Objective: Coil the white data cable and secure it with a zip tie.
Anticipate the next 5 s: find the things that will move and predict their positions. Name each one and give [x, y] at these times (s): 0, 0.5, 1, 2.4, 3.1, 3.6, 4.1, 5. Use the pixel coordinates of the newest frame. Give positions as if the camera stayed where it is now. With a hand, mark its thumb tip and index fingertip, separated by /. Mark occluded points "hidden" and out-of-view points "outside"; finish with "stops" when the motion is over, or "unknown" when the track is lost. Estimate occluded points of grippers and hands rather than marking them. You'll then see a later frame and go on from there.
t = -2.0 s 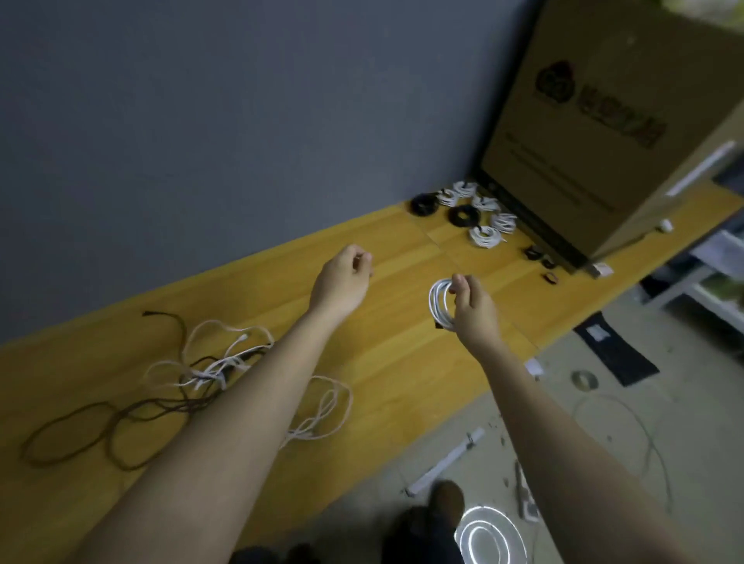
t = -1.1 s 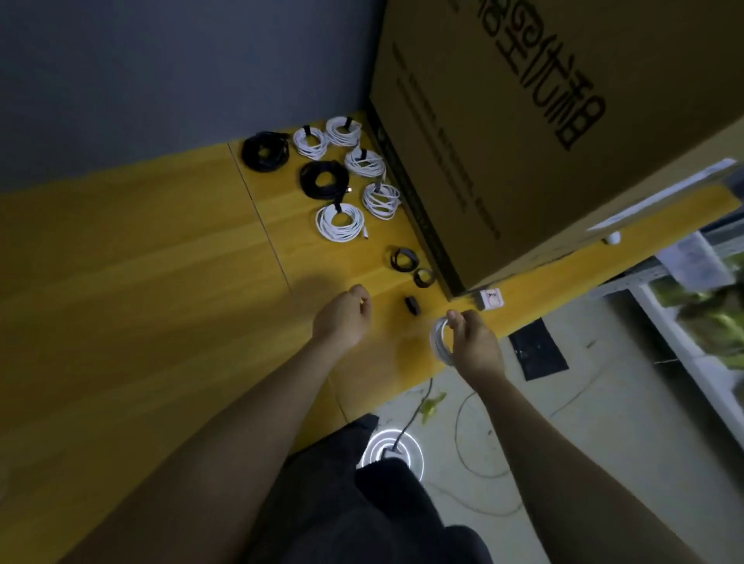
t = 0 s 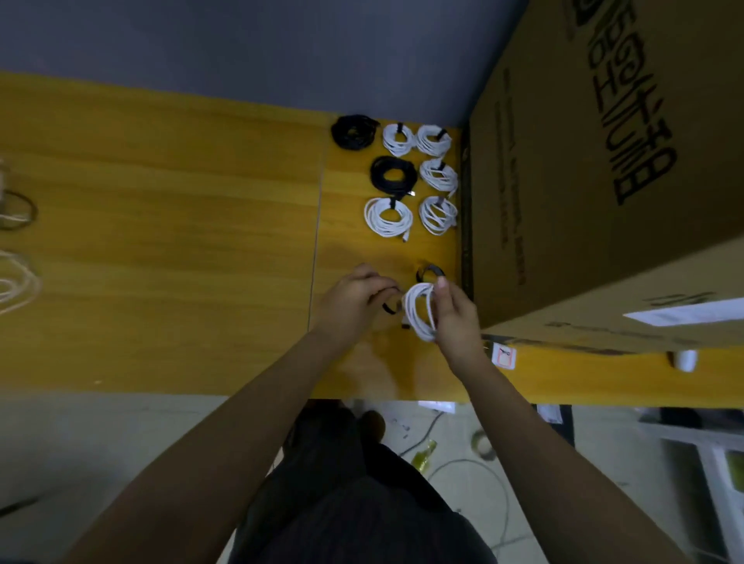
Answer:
coiled white data cable: [420, 310] [320, 274] [281, 253] [269, 249] [274, 237] [268, 248] [270, 250] [281, 266]
dark grey cable tie strap: [391, 302] [306, 231] [275, 205] [282, 201] [276, 207] [274, 214] [280, 211] [297, 234]
left hand: [392, 289]/[396, 288] [314, 222]/[318, 226] [276, 201]/[287, 217] [281, 228]/[283, 199] [280, 211]/[295, 199] [274, 217]/[298, 210] [283, 212]/[300, 207] [291, 230]/[319, 227]
right hand: [436, 279]/[427, 306] [326, 228]/[306, 247] [290, 206]/[291, 232] [286, 201]/[277, 211] [281, 217]/[274, 198] [269, 227]/[268, 226] [279, 224]/[272, 219] [299, 235]/[292, 222]

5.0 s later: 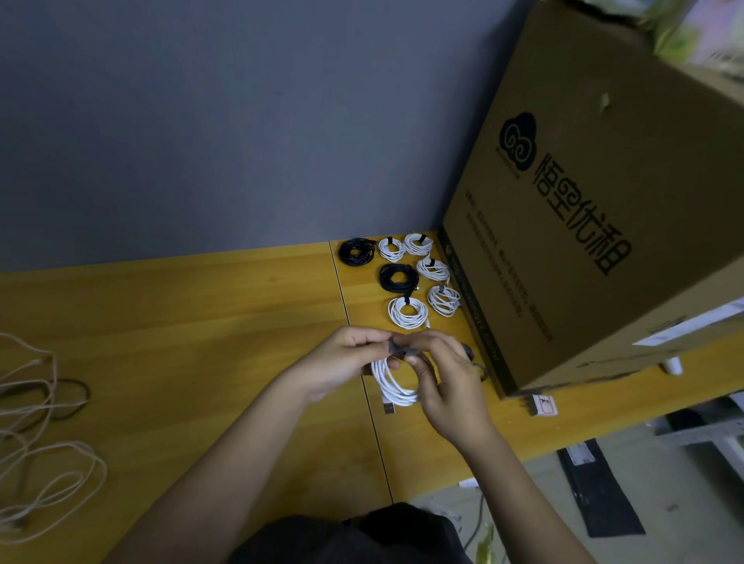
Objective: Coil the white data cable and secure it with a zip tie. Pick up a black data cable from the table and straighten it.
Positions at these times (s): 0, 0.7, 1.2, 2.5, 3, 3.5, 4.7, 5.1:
coiled white data cable: [395, 378] [388, 361] [392, 363] [379, 364] [385, 360] [413, 333] [368, 280] [368, 280]
dark grey cable tie strap: [401, 350] [399, 337] [400, 323] [391, 353] [393, 348] [423, 318] [366, 267] hidden
left hand: [390, 347]/[411, 340] [390, 334]/[404, 320] [396, 328]/[404, 330] [392, 344]/[386, 320] [393, 334]/[394, 345] [412, 314]/[413, 320] [349, 265]/[340, 265] [256, 304]/[244, 303]
right hand: [410, 351]/[399, 342] [401, 338]/[393, 334] [404, 316]/[404, 322] [392, 342]/[383, 334] [400, 341]/[388, 322] [427, 319]/[414, 324] [408, 278]/[404, 278] [340, 298]/[332, 287]

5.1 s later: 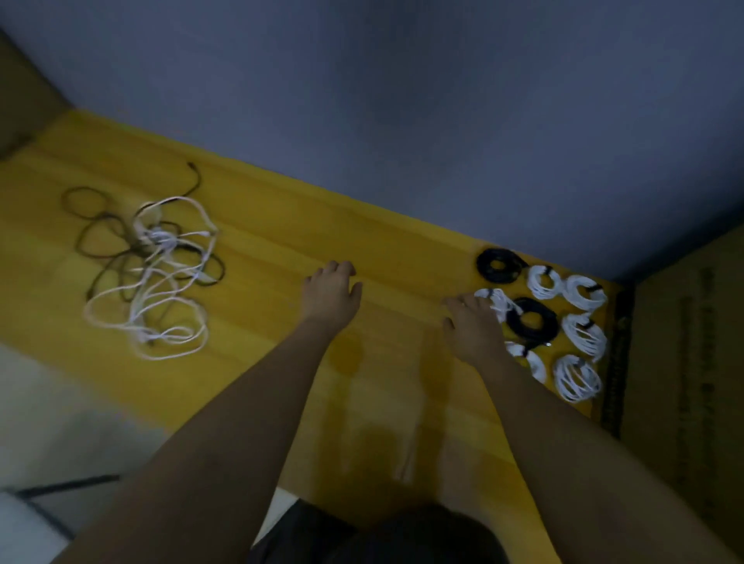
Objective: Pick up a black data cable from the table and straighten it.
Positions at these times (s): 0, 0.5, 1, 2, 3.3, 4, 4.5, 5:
long black data cable: [130, 238] [130, 238] [130, 238] [107, 237] outside [3, 170] [86, 221] [59, 215]
left hand: [359, 279]/[351, 271] [138, 260]/[133, 255] [76, 229]/[74, 226] [56, 181]/[66, 156] outside outside outside outside
right hand: [446, 315]/[445, 297] [235, 273]/[236, 258] [151, 224]/[146, 207] [113, 195]/[120, 194] outside [36, 144]/[36, 150] [65, 260]/[61, 272] [75, 247]/[85, 252]

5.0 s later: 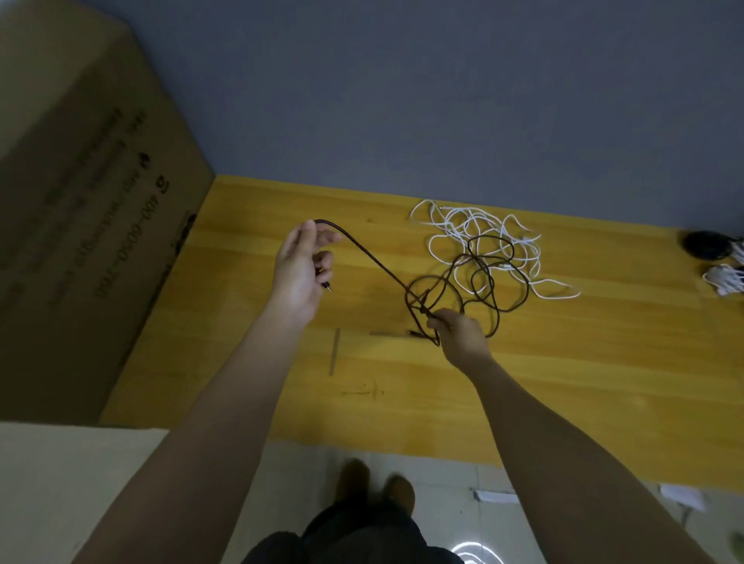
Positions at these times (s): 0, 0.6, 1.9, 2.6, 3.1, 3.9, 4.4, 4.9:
long black data cable: [448, 288] [420, 314] [480, 177] [385, 236] [390, 237] [382, 247] [377, 243] [399, 233]
left hand: [309, 223]/[323, 230] [444, 240]/[433, 232] outside/[415, 14] [375, 194]/[386, 207] [333, 221]/[337, 243] [343, 258]/[325, 279] [309, 187]/[315, 207] [307, 104]/[314, 130]
right hand: [434, 319]/[429, 321] [452, 214]/[446, 226] [542, 29]/[520, 33] [399, 205]/[407, 201] [353, 263]/[348, 278] [387, 264]/[398, 251] [431, 228]/[430, 230] [481, 241]/[493, 237]

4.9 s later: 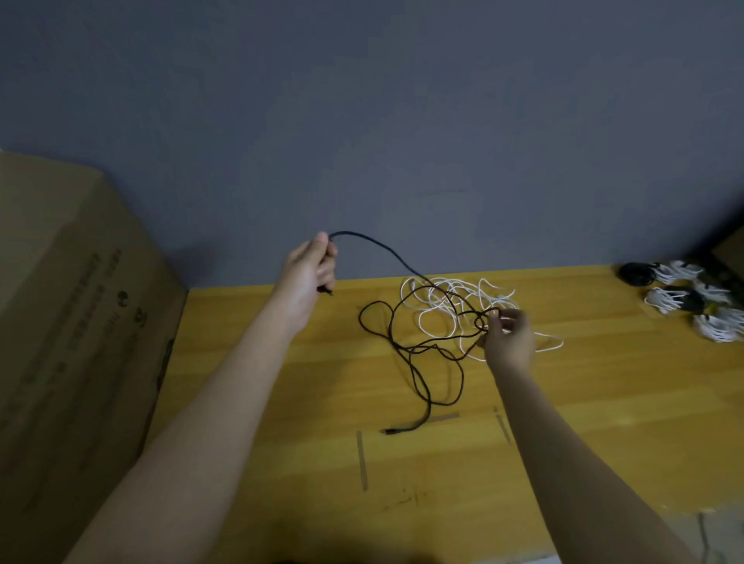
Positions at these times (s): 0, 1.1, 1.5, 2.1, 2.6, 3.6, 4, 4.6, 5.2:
long black data cable: [424, 331] [436, 380] [405, 345] [424, 370] [425, 354] [420, 349] [412, 384] [431, 372] [435, 348]
left hand: [323, 233]/[335, 255] [427, 304]/[414, 340] [411, 223]/[416, 234] [431, 342]/[416, 350] [374, 240]/[380, 259] [397, 223]/[403, 241] [430, 301]/[398, 317] [404, 266]/[396, 312] [353, 187]/[373, 226]
right hand: [491, 319]/[498, 313] [441, 302]/[437, 306] [404, 355]/[407, 365] [451, 342]/[451, 334] [501, 335]/[496, 317] [404, 333]/[397, 344] [408, 359]/[408, 357] [443, 349]/[443, 344] [469, 371]/[471, 362]

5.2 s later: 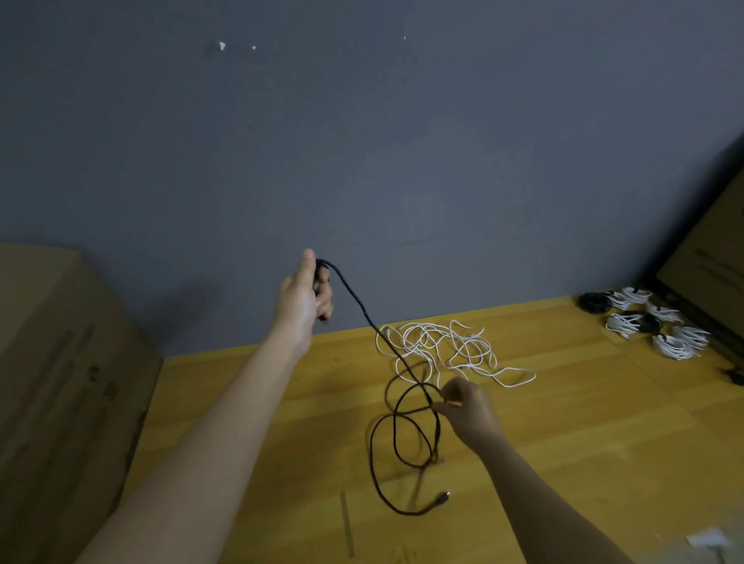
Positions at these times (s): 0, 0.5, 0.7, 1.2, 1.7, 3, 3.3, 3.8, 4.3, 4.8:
long black data cable: [401, 390] [372, 365] [355, 296] [403, 403] [385, 390] [375, 388] [375, 391] [390, 376] [383, 364] [357, 310]
left hand: [309, 249]/[329, 281] [362, 259]/[373, 291] [371, 276]/[379, 291] [386, 380]/[366, 409] [379, 321]/[387, 342] [385, 397]/[384, 385] [386, 386]/[380, 387] [392, 369]/[385, 377] [400, 365]/[383, 361] [364, 303]/[342, 318]
right hand: [441, 411]/[441, 401] [376, 329]/[368, 347] [343, 360]/[349, 362] [406, 385]/[407, 383] [381, 410]/[395, 385] [412, 389]/[413, 378] [406, 399]/[400, 394] [410, 363]/[417, 358] [406, 353]/[404, 365] [446, 334]/[451, 307]

